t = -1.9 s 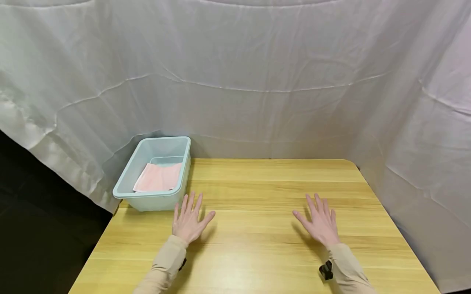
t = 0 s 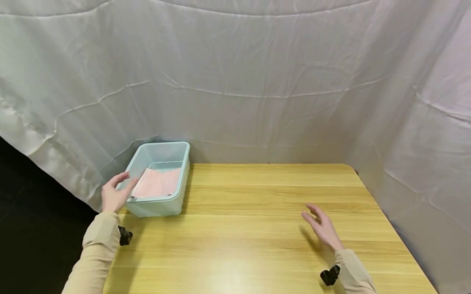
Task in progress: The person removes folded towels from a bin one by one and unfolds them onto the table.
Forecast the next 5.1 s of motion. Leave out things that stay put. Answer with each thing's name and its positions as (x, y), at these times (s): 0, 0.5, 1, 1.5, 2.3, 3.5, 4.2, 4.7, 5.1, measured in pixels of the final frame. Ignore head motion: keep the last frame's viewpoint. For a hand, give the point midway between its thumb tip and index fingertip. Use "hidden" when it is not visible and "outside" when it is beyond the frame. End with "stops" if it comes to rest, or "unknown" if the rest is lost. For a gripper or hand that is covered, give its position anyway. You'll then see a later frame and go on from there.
light blue plastic bin: (155, 179) (155, 180) (155, 180) (156, 179) (162, 182) (191, 189) (213, 193) (226, 196) (233, 199)
pink towel: (158, 184) (157, 184) (157, 183) (157, 183) (165, 185) (192, 194) (213, 199) (224, 202) (231, 205)
left hand: (134, 175) (122, 180) (122, 184) (122, 187) (134, 189) (160, 198) (182, 203) (195, 207) (202, 210)

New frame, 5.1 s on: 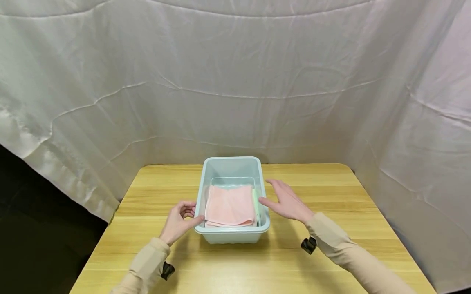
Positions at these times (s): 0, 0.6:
right hand: (264, 188) (248, 183)

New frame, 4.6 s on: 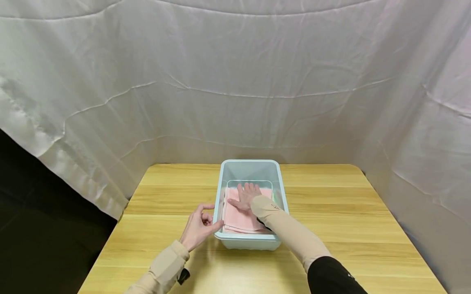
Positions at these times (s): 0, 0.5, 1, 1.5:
right hand: (236, 194) (237, 191) (239, 189) (238, 184)

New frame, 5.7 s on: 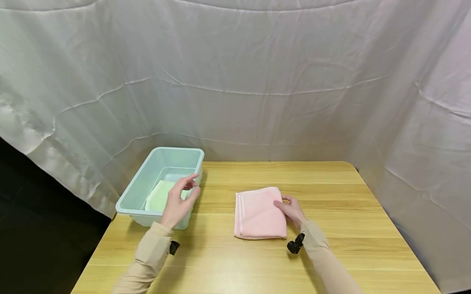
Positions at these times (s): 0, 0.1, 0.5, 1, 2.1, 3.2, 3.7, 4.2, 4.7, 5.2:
left hand: (200, 182) (207, 185) (226, 198) (231, 209) (235, 209) stops
right hand: (277, 200) (278, 202) (282, 207) (279, 205) (256, 216) (250, 227) (249, 230) (253, 230) (257, 226) (261, 220)

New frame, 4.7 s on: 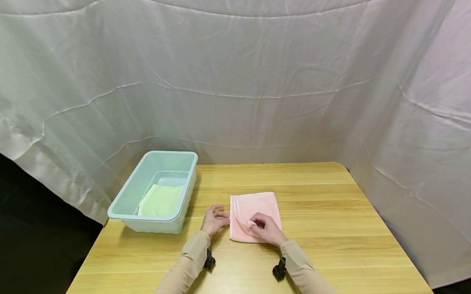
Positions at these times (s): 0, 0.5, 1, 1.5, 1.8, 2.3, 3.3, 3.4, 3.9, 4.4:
pink towel: (255, 217) (255, 217) (256, 218) (269, 215) (276, 215) (277, 218) stops
left hand: (229, 214) (230, 213) (230, 212) (230, 212) (230, 212) (231, 211) (241, 209) stops
right hand: (251, 227) (256, 222) (275, 211) (310, 211) (321, 219) (327, 221) (312, 211) (314, 211) (317, 207) (301, 211)

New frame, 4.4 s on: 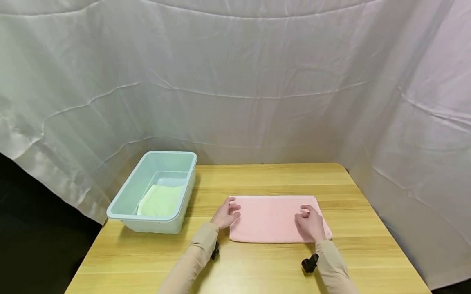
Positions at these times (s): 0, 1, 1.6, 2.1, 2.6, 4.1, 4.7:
pink towel: (277, 219) (267, 213) (261, 212) (259, 214) stops
left hand: (239, 206) (228, 206) (221, 205) (222, 210) (222, 214) (231, 228) (226, 223)
right hand: (300, 211) (283, 205) (274, 200) (275, 207) (271, 208) (253, 204) (238, 210)

